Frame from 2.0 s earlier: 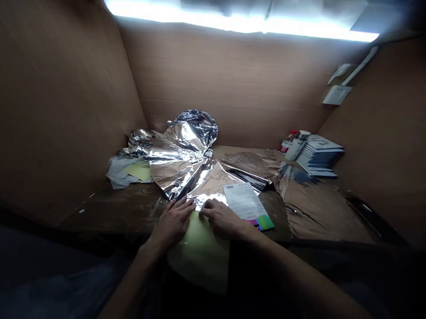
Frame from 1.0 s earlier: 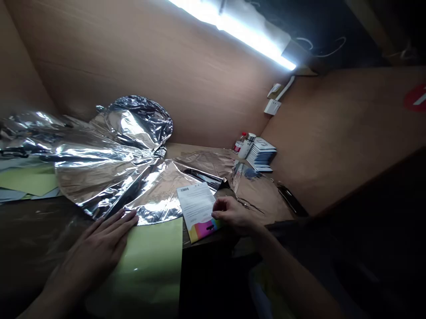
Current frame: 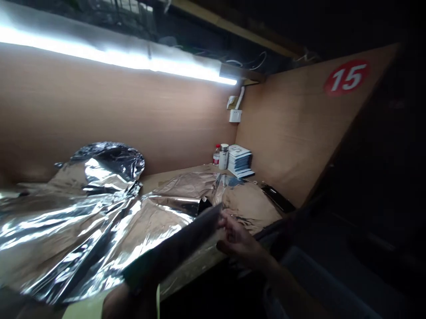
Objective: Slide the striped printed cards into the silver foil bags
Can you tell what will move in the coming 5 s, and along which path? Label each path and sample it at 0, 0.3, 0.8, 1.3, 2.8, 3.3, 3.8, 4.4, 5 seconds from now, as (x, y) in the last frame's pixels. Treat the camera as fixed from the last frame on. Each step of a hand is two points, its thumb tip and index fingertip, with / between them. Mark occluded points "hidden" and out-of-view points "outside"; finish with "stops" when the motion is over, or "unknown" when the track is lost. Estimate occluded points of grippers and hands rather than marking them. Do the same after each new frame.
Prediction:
white printed packet with rainbow stripe: (176, 248) (239, 156) (241, 151) stops
silver foil balloon: (126, 222) (126, 222) (126, 222) (184, 205) (180, 203) (150, 200) (135, 211) (137, 218) (120, 229)
right hand: (218, 245)/(220, 236) (249, 169)/(248, 176) (248, 143)/(247, 144) (274, 223)/(278, 226) (257, 177)/(251, 178) (204, 179)/(202, 173) (211, 181)/(215, 179) (204, 169)/(204, 169) (159, 220)/(166, 215)

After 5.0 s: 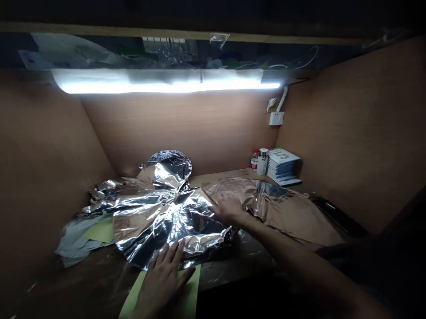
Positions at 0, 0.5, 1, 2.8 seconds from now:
silver foil balloon: (173, 217) (164, 197) (198, 211) (211, 239)
left hand: (189, 265)/(185, 242) (174, 220)/(159, 211) (193, 231)/(196, 210) (165, 199)/(163, 201)
right hand: (206, 215)/(211, 212) (166, 163)/(167, 164) unknown

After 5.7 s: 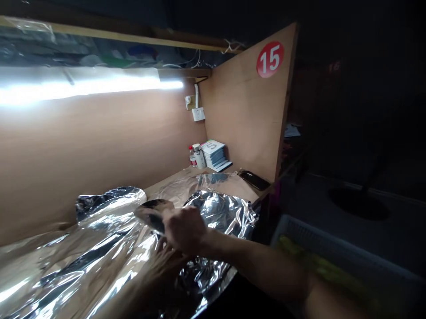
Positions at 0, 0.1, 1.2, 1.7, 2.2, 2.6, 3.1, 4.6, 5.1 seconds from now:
silver foil balloon: (166, 244) (168, 239) (168, 231) (177, 237) (179, 230) (174, 229) (194, 227) (194, 206) (195, 206)
left hand: (189, 273)/(196, 252) (185, 285)/(198, 255) (172, 246)/(158, 227) (129, 273)/(135, 253) (170, 203)/(171, 204) (167, 214)/(166, 211) (126, 276)/(134, 248) (168, 225)/(173, 236) (192, 241)/(192, 221)
right hand: (163, 231)/(164, 224) (186, 211)/(186, 210) (197, 171)/(198, 166) (200, 206)/(203, 194) (200, 207)/(202, 196) (196, 208)/(199, 196) (196, 209)/(199, 196) unknown

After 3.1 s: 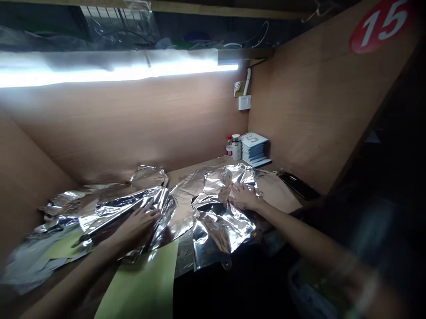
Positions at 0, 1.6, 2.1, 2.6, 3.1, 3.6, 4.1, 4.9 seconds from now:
silver foil balloon: (223, 213) (228, 193) (229, 194) (231, 215) (230, 214) (234, 210) (232, 212) (232, 221)
left hand: (168, 233)/(174, 213) (204, 204)/(205, 215) (222, 225)/(223, 207) (212, 240)/(215, 241) (219, 253)/(225, 230) (215, 237)/(215, 221) (213, 221)/(211, 218) (225, 254)/(231, 227)

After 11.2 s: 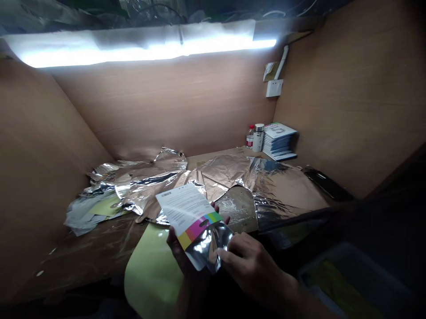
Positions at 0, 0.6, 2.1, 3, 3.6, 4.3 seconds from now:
white printed packet with rainbow stripe: (190, 220) (228, 214) (231, 210) (232, 208) (230, 206) (228, 206)
left hand: (178, 226)/(212, 207) (233, 250)/(232, 221) (227, 236)/(222, 243) (228, 226)/(225, 233) (227, 218)/(225, 225) (221, 217)/(227, 214)
right hand: (222, 257)/(215, 251) (241, 256)/(234, 236) (239, 234)/(237, 232) (241, 237)/(237, 229) (240, 241)/(231, 225) (231, 248)/(227, 224)

